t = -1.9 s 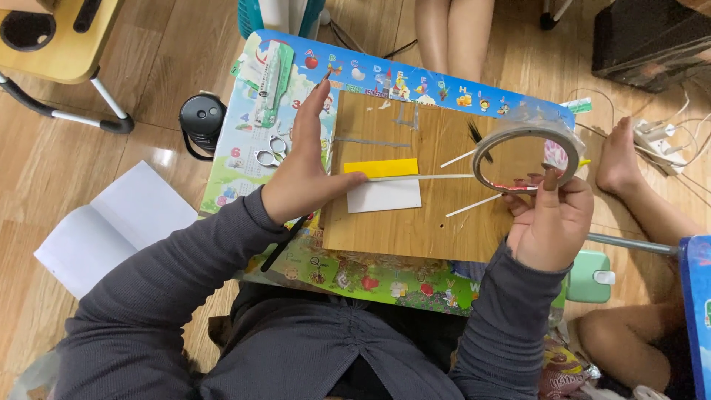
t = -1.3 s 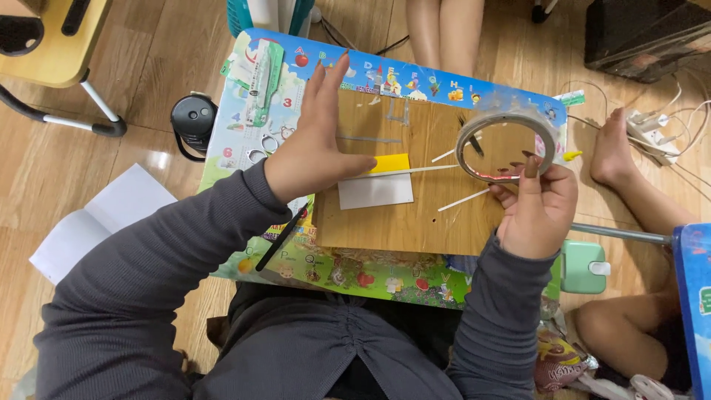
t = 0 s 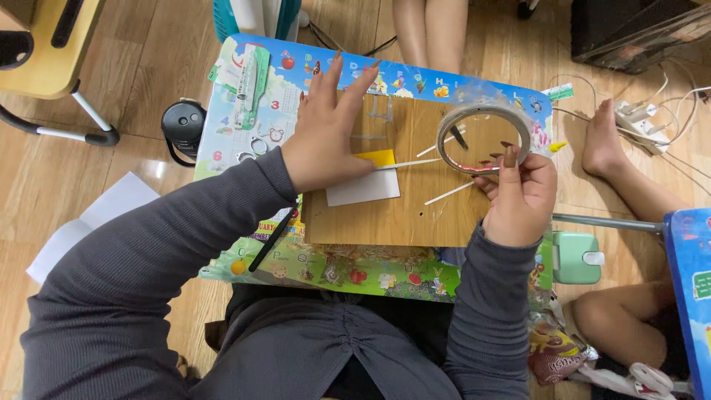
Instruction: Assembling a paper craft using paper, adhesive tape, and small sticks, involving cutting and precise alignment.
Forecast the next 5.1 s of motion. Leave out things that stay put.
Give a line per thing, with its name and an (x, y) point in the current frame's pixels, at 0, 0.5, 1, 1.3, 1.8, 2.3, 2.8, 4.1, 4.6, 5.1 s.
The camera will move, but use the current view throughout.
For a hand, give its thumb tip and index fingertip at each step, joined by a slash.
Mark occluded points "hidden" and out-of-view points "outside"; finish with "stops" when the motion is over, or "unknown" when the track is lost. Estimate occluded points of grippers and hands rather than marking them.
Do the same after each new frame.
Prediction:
small silver scissors: (265, 141) (265, 141) (265, 141) (265, 141) hidden hidden hidden (274, 121) (388, 135) (389, 140)
left hand: (369, 162)/(376, 70) (355, 167)/(372, 77) (386, 166)/(388, 75) (389, 168)/(391, 73) (397, 166)/(415, 66) (398, 164)/(418, 73) (416, 146)/(415, 65) (274, 149)/(274, 114) (367, 127)/(382, 121) (372, 125)/(386, 135)

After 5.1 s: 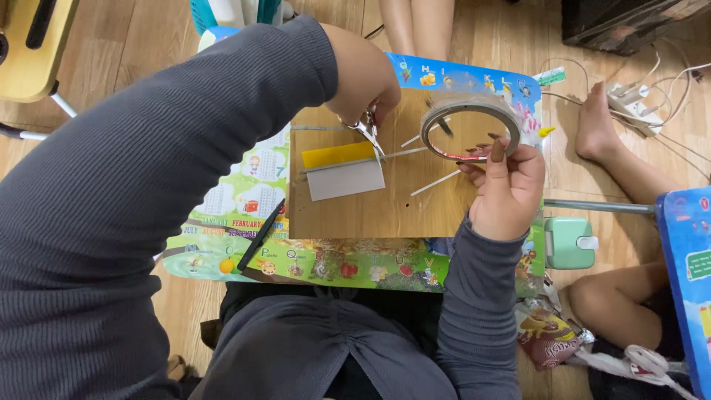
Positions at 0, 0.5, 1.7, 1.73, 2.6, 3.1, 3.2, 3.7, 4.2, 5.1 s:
roll of thin tape: (470, 130) (473, 132) (473, 131) (475, 128) (559, 219) (541, 230) (536, 233) (526, 238) (519, 239) (519, 190)
small silver scissors: (368, 132) (372, 134) (376, 134) (376, 134) (210, 170) (225, 190) (228, 190) stops
left hand: (353, 117)/(369, 127) (352, 104)/(375, 124) (356, 101)/(377, 122) (358, 102)/(378, 122) (212, 187)/(200, 142) (218, 212)/(211, 174) (220, 212)/(215, 176) (219, 211)/(213, 175) (219, 210)/(213, 175) (229, 212)/(215, 168)
right hand: (502, 144)/(503, 151) (505, 145)/(504, 149) (504, 145)/(506, 148) (506, 145)/(507, 148) (572, 238)/(570, 244) (561, 255)/(565, 252) (558, 257)/(563, 254) (551, 267)/(556, 261) (542, 265)/(545, 256) (545, 202)/(582, 191)

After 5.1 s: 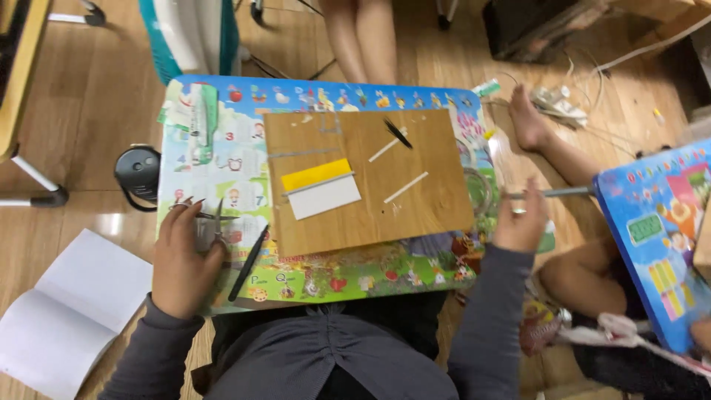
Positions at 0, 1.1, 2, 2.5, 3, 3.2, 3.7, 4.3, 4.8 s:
black tweezers: (249, 263) (252, 242) (225, 206) (273, 195) (270, 197) stops
left hand: (217, 244)/(199, 203) (238, 266)/(244, 242) (254, 203)/(261, 185) (303, 202)/(297, 185) (300, 201)/(296, 189) stops
right hand: (500, 193)/(528, 178) (356, 201)/(353, 164) (364, 210)/(351, 170) (349, 230)/(339, 176) (349, 230)/(337, 179) stops

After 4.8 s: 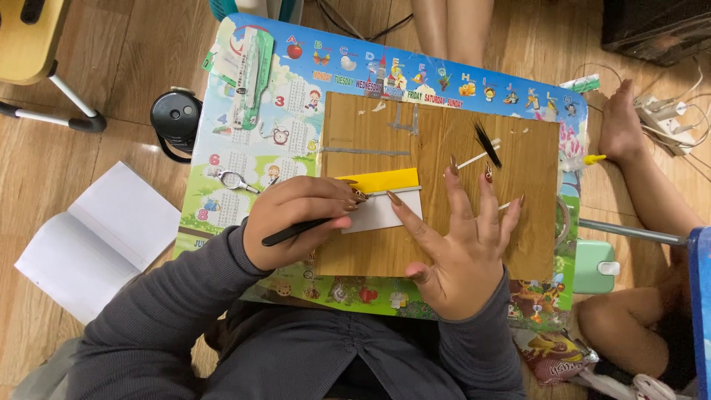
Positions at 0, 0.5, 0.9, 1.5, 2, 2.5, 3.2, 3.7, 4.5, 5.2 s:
black tweezers: (313, 222) (315, 224) (317, 223) (279, 253) (331, 374) (362, 363) (592, 342) (561, 278) (568, 329) (504, 296)
wooden board: (438, 189) (438, 189) (438, 189) (438, 189) (438, 189) (438, 189) (438, 189) (429, 198) (399, 277) (399, 277)
left hand: (347, 223)/(344, 211) (349, 227)/(349, 212) (350, 226)/(349, 213) (320, 253)/(326, 241) (352, 397)/(357, 380) (368, 379)/(360, 364) (285, 292)/(240, 278) (270, 151)/(281, 95) (286, 162)/(324, 135) (354, 182)/(371, 167)
right hand: (404, 278)/(396, 201) (405, 277)/(394, 202) (406, 277)/(395, 202) (460, 296)/(456, 231) (382, 376)/(378, 358) (355, 385)/(370, 359) (591, 295)/(614, 313) (533, 247)/(571, 273) (564, 298)/(550, 264) (482, 270)/(489, 260)

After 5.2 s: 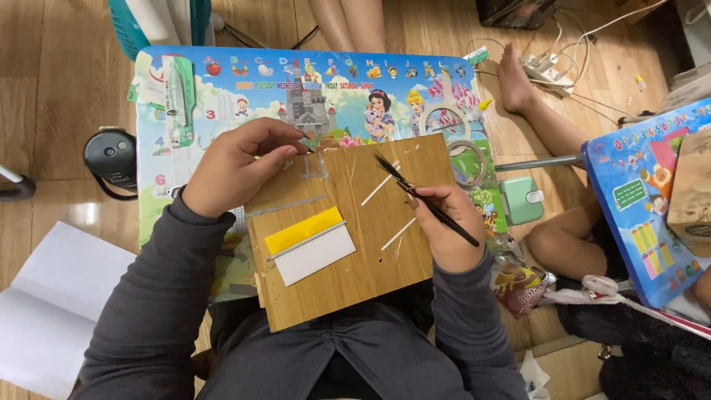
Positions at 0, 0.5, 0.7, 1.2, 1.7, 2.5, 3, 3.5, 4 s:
black tweezers: (440, 214) (437, 214) (439, 214) (444, 216) (450, 221) (427, 218) (436, 219) (425, 238) (386, 279)
right hand: (418, 200)/(421, 190) (416, 198)/(419, 190) (417, 198)/(418, 192) (424, 198)/(425, 194) (426, 205)/(431, 199) (407, 204)/(413, 192) (416, 202)/(419, 194) (405, 224)/(411, 215) (360, 267)/(369, 243)

